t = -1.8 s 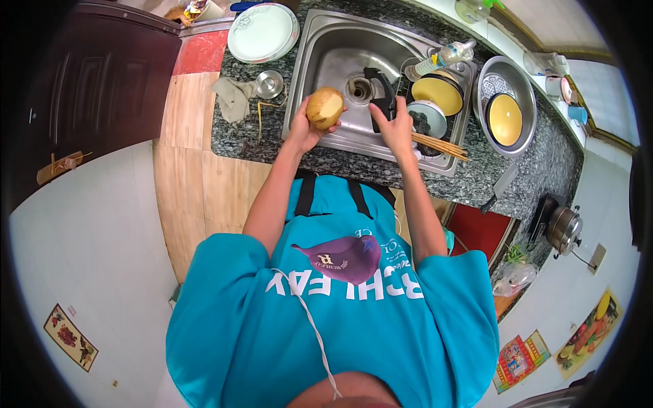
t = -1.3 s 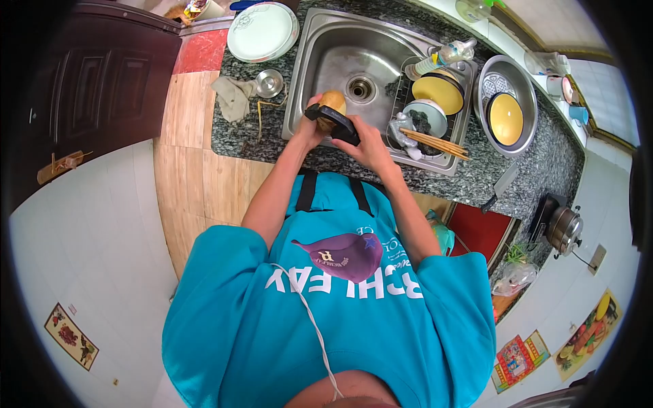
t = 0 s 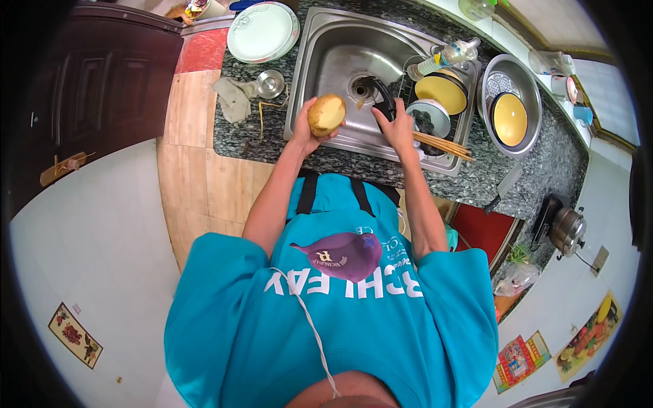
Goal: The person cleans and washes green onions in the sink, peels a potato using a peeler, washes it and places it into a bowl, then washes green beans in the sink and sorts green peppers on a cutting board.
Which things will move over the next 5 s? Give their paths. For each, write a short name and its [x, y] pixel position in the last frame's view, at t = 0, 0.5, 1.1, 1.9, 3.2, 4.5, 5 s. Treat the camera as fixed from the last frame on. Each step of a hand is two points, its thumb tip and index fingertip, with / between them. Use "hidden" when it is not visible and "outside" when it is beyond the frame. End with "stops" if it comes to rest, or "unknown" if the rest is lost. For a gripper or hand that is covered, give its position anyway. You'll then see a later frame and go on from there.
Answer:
black peeler: [385, 98] [353, 105] [378, 95] [342, 118] [340, 126] [351, 117] [356, 117]
left hand: [314, 98]/[339, 105] [315, 100]/[339, 109] [307, 97]/[333, 102] [315, 104]/[333, 113] [318, 102]/[335, 114] stops
right hand: [373, 110]/[388, 103] [346, 126]/[360, 107] [370, 107]/[386, 101] [341, 137]/[353, 117] [342, 144]/[351, 123] [349, 134]/[363, 118] [351, 138]/[365, 120]

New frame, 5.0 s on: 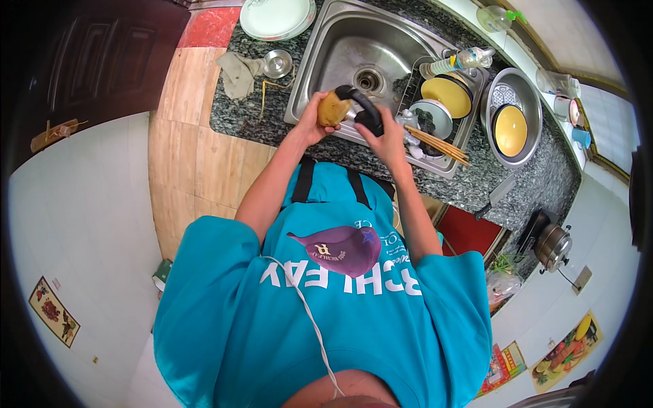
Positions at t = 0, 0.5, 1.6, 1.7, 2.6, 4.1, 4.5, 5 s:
black peeler: [364, 106] [354, 108] [377, 101] [366, 106] [388, 103] [374, 103] [383, 105] [383, 104]
left hand: [327, 91]/[345, 103] [321, 93]/[340, 108] [337, 102]/[346, 105] [336, 104]/[345, 107] [336, 110]/[335, 104] [350, 112]/[350, 101] [353, 124]/[348, 101] [351, 121]/[346, 98]
right hand: [357, 126]/[373, 110] [351, 125]/[365, 108] [363, 115]/[376, 109] [363, 119]/[376, 108] [377, 113]/[389, 110] [364, 113]/[371, 111] [373, 117]/[385, 112] [374, 114]/[384, 111]

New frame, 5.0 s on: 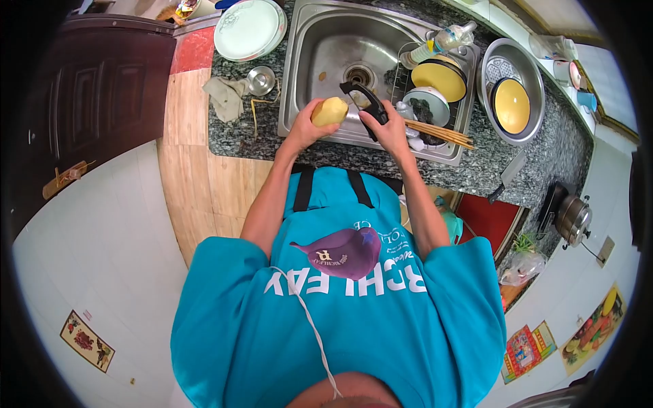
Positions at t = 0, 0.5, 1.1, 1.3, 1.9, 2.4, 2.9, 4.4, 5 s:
potato: [330, 113] [325, 111] [326, 113] [329, 116] [322, 115] [319, 120] [316, 112] [326, 110] [319, 121]
black peeler: [370, 103] [372, 102] [361, 101] [353, 105] [341, 116] [341, 113] [366, 103] [338, 125] [374, 101]
left hand: [339, 127]/[332, 104] [326, 105]/[326, 98] [319, 104]/[326, 99] [325, 106]/[326, 99] [309, 98]/[329, 102] [309, 101]/[327, 107] [303, 99]/[324, 104] [312, 97]/[331, 101] [308, 104]/[331, 110]
right hand: [362, 115]/[373, 109] [359, 113]/[369, 111] [353, 113]/[367, 107] [347, 119]/[361, 111] [339, 131]/[355, 115] [337, 128]/[351, 114] [362, 116]/[376, 110] [337, 143]/[349, 123] [366, 113]/[381, 102]

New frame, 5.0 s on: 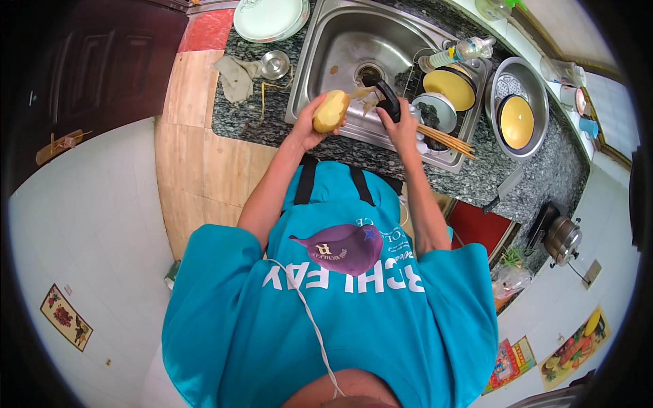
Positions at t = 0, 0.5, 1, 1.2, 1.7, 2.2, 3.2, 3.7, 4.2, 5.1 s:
black peeler: [387, 99] [357, 114] [357, 109] [384, 98] [362, 106] [380, 101] [364, 103] [379, 97] [353, 118] [360, 113]
left hand: [322, 93]/[344, 102] [325, 94]/[344, 99] [325, 96]/[344, 106] [326, 98]/[347, 109] [344, 108]/[349, 104] [342, 107]/[346, 100] [326, 98]/[342, 110] [325, 93]/[344, 94] [332, 92]/[343, 91] [327, 94]/[350, 104]
right hand: [378, 109]/[393, 101] [351, 132]/[366, 113] [353, 126]/[367, 108] [377, 109]/[391, 101] [363, 116]/[378, 103] [371, 112]/[384, 107] [358, 116]/[372, 109] [369, 109]/[384, 105] [350, 135]/[364, 115] [355, 131]/[370, 112]

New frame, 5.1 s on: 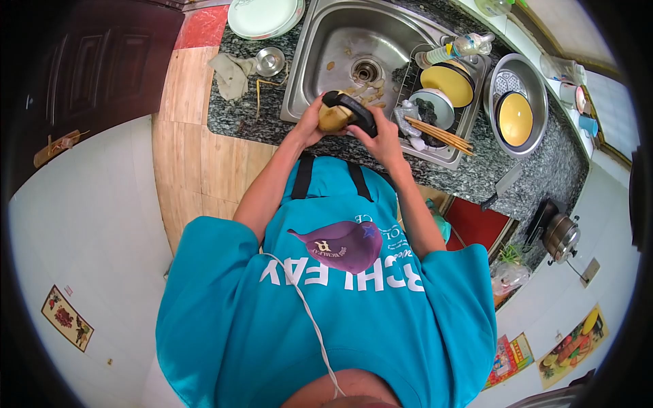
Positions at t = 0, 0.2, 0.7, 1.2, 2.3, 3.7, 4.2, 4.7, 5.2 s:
potato: [335, 115] [335, 111] [337, 119] [330, 116] [333, 114] [329, 110] [328, 116] [323, 115] [322, 116]
black peeler: [356, 110] [344, 120] [358, 110] [353, 104] [362, 107] [358, 103] [352, 108] [345, 105] [361, 99]
left hand: [323, 91]/[346, 101] [324, 92]/[344, 102] [330, 96]/[350, 113] [323, 96]/[341, 112] [327, 98]/[342, 101] [322, 91]/[339, 98] [324, 95]/[341, 104] [316, 95]/[333, 105] [315, 98]/[332, 110]
right hand: [350, 128]/[365, 110] [343, 136]/[356, 115] [357, 126]/[370, 107] [349, 119]/[364, 103] [357, 123]/[371, 109] [353, 119]/[368, 108] [348, 122]/[362, 106] [342, 122]/[356, 106] [354, 113]/[369, 104]

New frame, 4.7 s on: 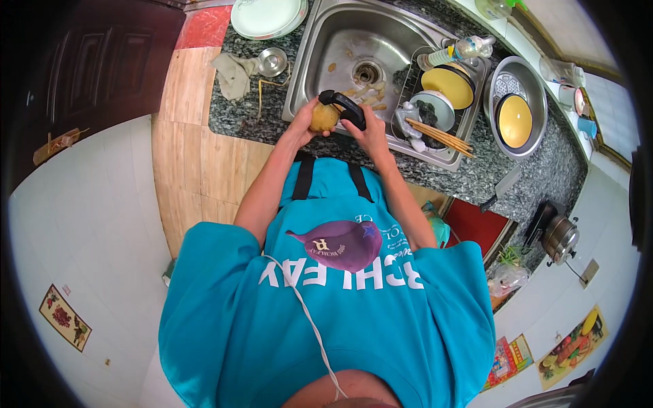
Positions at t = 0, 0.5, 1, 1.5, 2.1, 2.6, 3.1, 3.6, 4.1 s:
potato: [324, 116] [323, 117] [325, 110] [329, 110] [330, 96] [337, 112] [339, 122] [338, 122] [337, 114]
black peeler: [347, 106] [363, 101] [362, 100] [380, 100] [360, 107] [378, 99] [368, 97] [357, 114] [359, 105]
left hand: [318, 96]/[334, 106] [317, 99]/[334, 111] [315, 92]/[332, 99] [323, 94]/[334, 96] [326, 85]/[323, 79] [338, 116]/[333, 102] [344, 118]/[349, 109] [350, 125]/[350, 112] [346, 124]/[344, 108]
right hand: [343, 123]/[358, 108] [356, 114]/[371, 105] [356, 114]/[372, 106] [372, 108]/[380, 111] [361, 110]/[354, 112] [379, 101]/[374, 104] [361, 107]/[370, 104] [357, 129]/[368, 113] [356, 117]/[368, 102]

